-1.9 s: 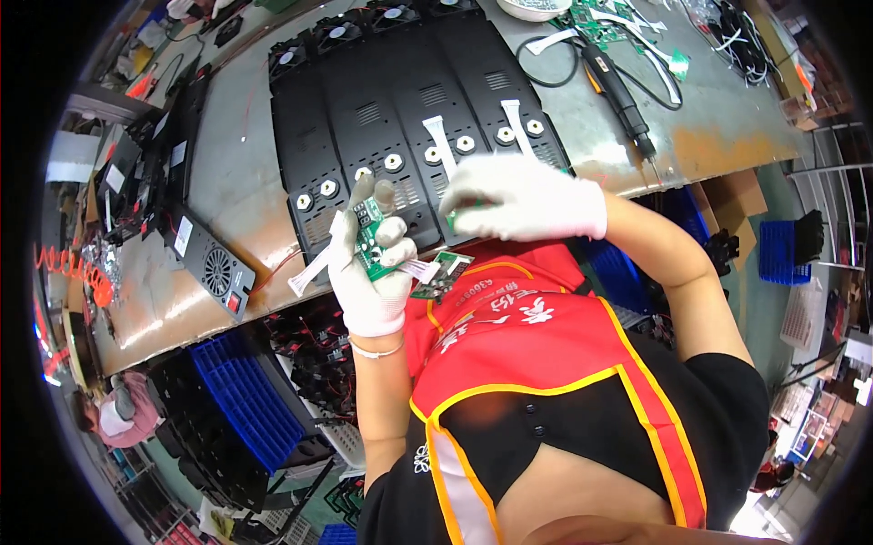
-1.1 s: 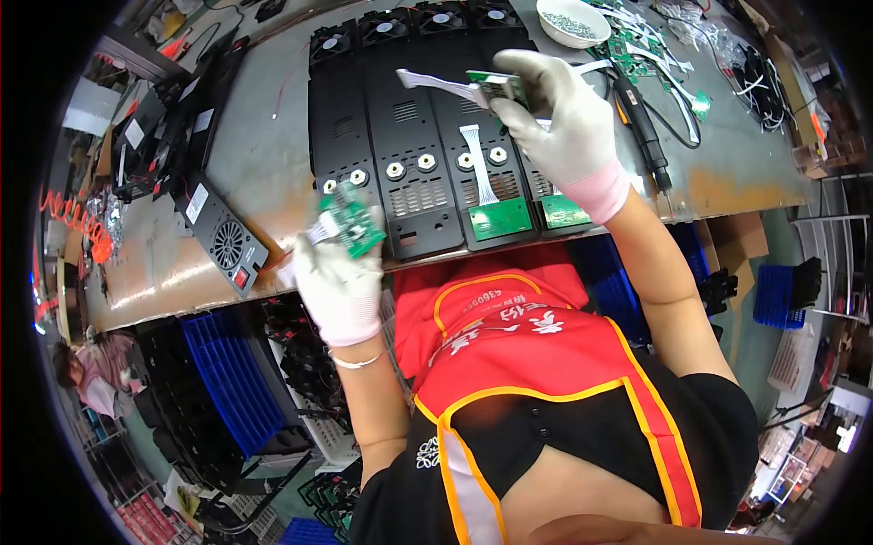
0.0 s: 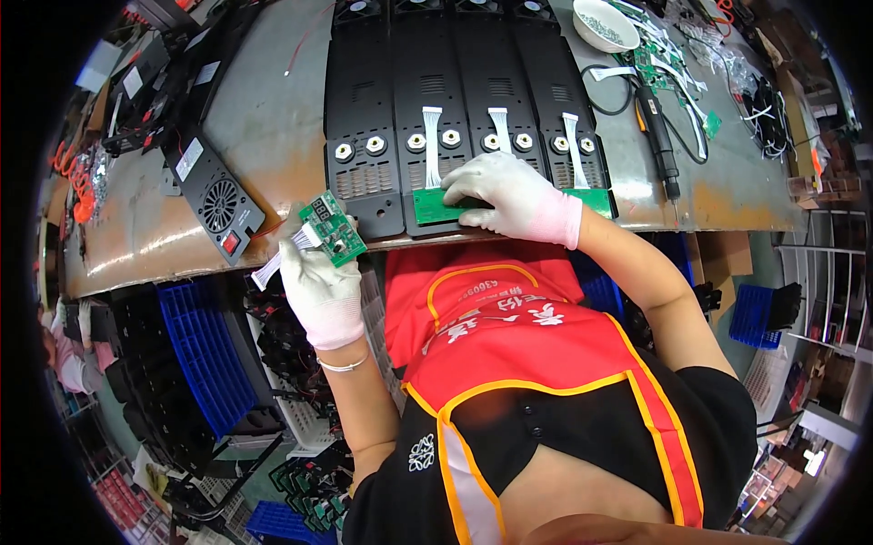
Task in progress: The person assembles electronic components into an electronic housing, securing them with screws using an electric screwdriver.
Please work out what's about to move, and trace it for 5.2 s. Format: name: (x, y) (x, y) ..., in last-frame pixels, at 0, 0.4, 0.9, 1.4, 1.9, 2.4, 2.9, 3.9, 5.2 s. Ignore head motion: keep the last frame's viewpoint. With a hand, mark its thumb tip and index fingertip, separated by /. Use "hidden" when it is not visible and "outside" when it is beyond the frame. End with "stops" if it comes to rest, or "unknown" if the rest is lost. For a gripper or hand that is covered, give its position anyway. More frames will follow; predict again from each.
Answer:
green circuit board with white ribbon cable: (333, 229) (339, 224) (341, 221) (373, 216) (417, 88) (368, 204) (367, 211) stops
left hand: (279, 241)/(299, 205) (283, 230)/(304, 197) (285, 229)/(306, 196) (311, 215)/(339, 183) (320, 259)/(333, 228) (316, 257)/(340, 236) (343, 237)/(364, 228) (350, 238)/(362, 233) (258, 264)/(243, 265)
right hand: (466, 220)/(457, 203) (467, 221)/(457, 203) (465, 223)/(457, 203) (455, 219)/(445, 189) (461, 113)/(452, 108) (398, 217)/(393, 206) (397, 231)/(402, 226) (399, 215)/(401, 200) (638, 180)/(638, 172)

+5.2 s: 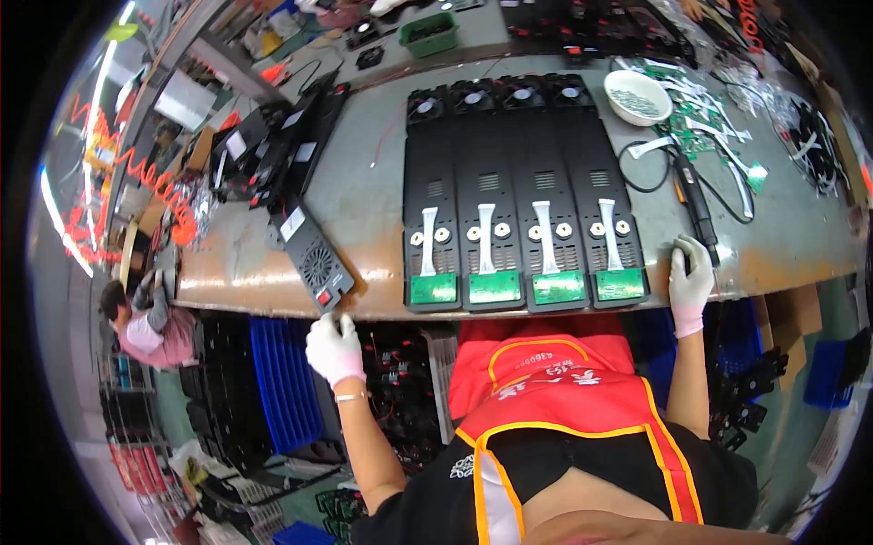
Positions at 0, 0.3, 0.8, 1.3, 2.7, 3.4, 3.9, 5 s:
black and orange electric screwdriver: (694, 204) (694, 204) (694, 204) (694, 204) (690, 189) (692, 193) (788, 249) (737, 279)
handful of small silver screws: hidden hidden hidden hidden (600, 85) hidden hidden (624, 331)
left hand: (346, 319)/(333, 317) (346, 273)/(300, 267) (337, 265)/(303, 261) (589, 96)/(594, 78) (596, 67)/(604, 71) (605, 52)/(615, 66) (610, 222)/(612, 221) (617, 322)/(625, 327)
right hand: (680, 252)/(680, 244) (675, 255)/(675, 248) (693, 245)/(709, 228) (679, 233)/(700, 212) (680, 237)/(701, 214) (684, 237)/(703, 216) (771, 263)/(763, 220) (724, 281)/(734, 243)

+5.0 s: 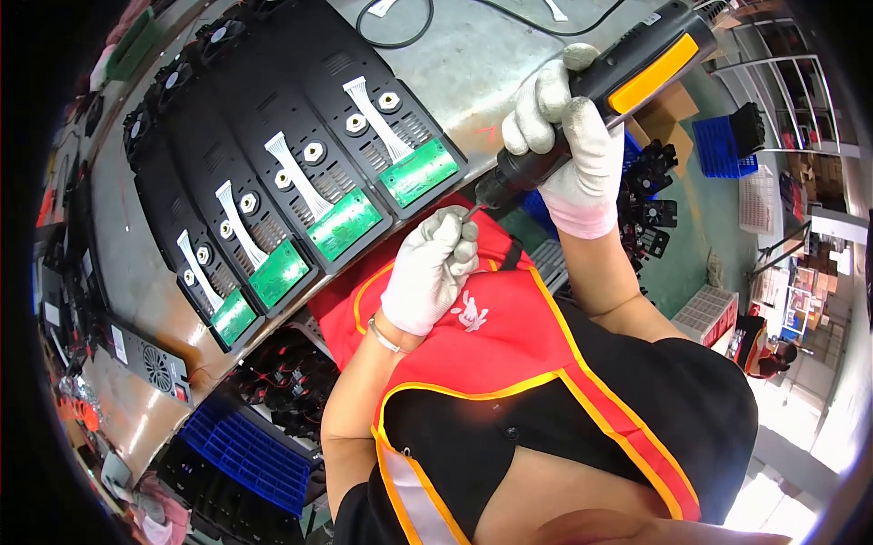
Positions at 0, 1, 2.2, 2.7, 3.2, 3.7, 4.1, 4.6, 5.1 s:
black and orange electric screwdriver: (607, 93) (549, 72) (622, 115) (640, 108) (654, 83) (607, 43) (559, 30) (528, 29) (497, 31)
left hand: (447, 215)/(461, 213) (453, 211)/(467, 228) (465, 216)/(473, 239) (433, 224)/(445, 220) (438, 186)/(411, 148) (434, 183)/(406, 155) (438, 182)/(411, 155) (438, 180)/(411, 154) (414, 203)/(421, 205)
right hand: (578, 104)/(570, 42) (573, 121)/(516, 56) (593, 150)/(575, 60) (653, 104)/(651, 56) (652, 78)/(642, 35) (583, 45)/(582, 34) (509, 36)/(501, 10) (473, 49)/outside (443, 69)/outside

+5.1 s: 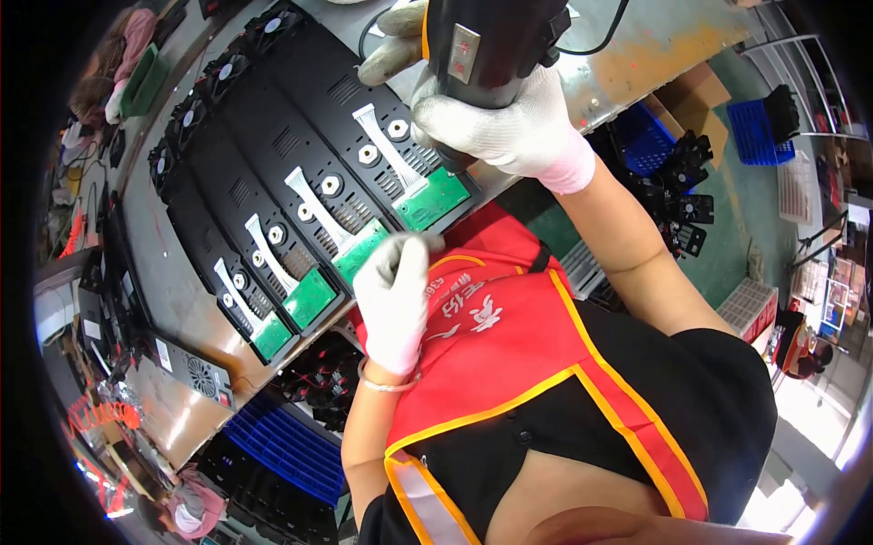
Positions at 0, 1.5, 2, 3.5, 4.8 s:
black and orange electric screwdriver: (477, 61) (446, 54) (463, 46) (465, 46) (578, 133)
left hand: (425, 236)/(434, 234) (403, 217)/(429, 251) (416, 219)/(449, 249) (412, 206)/(448, 249) (431, 256)/(453, 255)
right hand: (418, 124)/(394, 23) (382, 102)/(360, 50) (405, 96)/(383, 44) (401, 104)/(381, 15) (548, 153)/(502, 64)

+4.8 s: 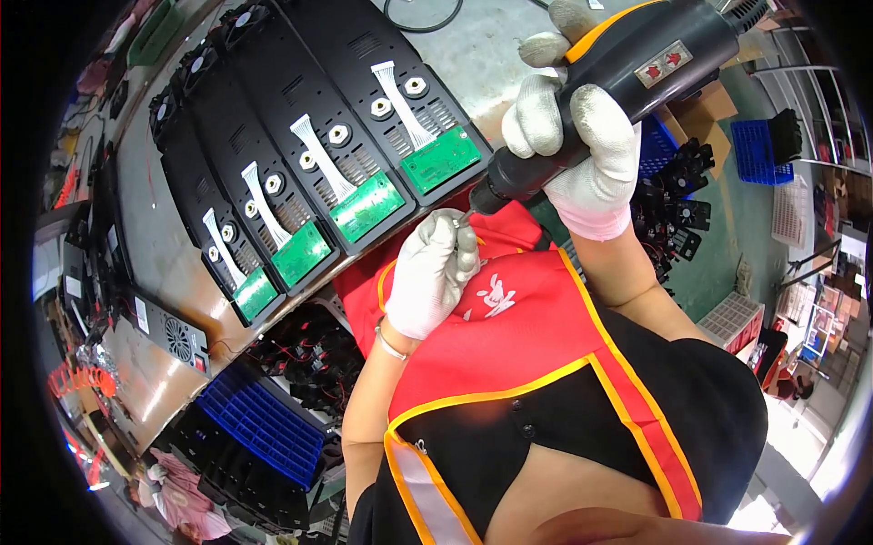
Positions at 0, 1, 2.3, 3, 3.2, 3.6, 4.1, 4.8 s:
black and orange electric screwdriver: (617, 93) (612, 52) (427, 12) (392, 30) (371, 45) (383, 46) (629, 54) (623, 84)
left hand: (438, 216)/(461, 218) (429, 213)/(459, 209) (429, 186)/(429, 230) (431, 187)/(430, 228) (429, 186)/(435, 225) (426, 186)/(433, 224) (423, 249)/(443, 239) (413, 227)/(434, 219)
right hand: (589, 104)/(548, 23) (588, 52)/outside (365, 66)/outside (332, 88)/(317, 28) (312, 117)/(296, 63) (324, 110)/(300, 50) (615, 41)/outside (600, 83)/(590, 40)

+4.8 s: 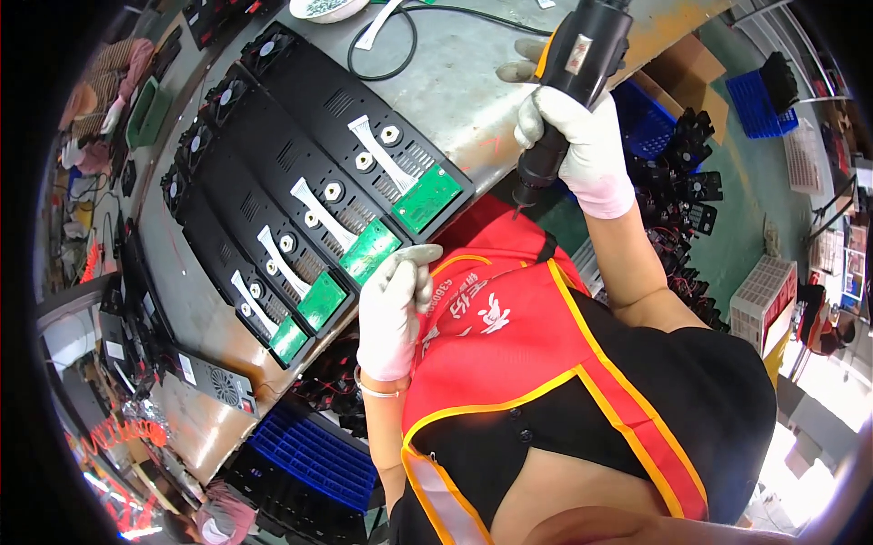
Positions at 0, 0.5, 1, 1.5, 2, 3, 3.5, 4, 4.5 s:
black and orange electric screwdriver: (570, 84) (518, 163) (521, 154) (575, 83) (545, 65) (510, 20) (457, 33) (453, 35) (417, 60)
long black housing panel with fan: (349, 116) (353, 114) (354, 108) (358, 104) (352, 102) (341, 112) (332, 126) stops
green circuit board with white ribbon cable: (426, 198) (424, 195) (434, 183) (436, 180) (437, 179) (448, 174) stops
left hand: (411, 262)/(432, 250) (440, 239)/(405, 216) (436, 186)/(422, 168) (460, 200)/(435, 166) (461, 182)/(429, 160) (462, 178)/(437, 156) (466, 180)/(442, 160) stops
right hand: (544, 92)/(531, 49) (508, 196)/(492, 176) (511, 182)/(504, 180) (551, 112)/(519, 89) (521, 91)/(487, 56) (465, 39)/(448, 22) (413, 65)/(402, 1) (413, 62)/(400, 2) (382, 119)/(343, 53)

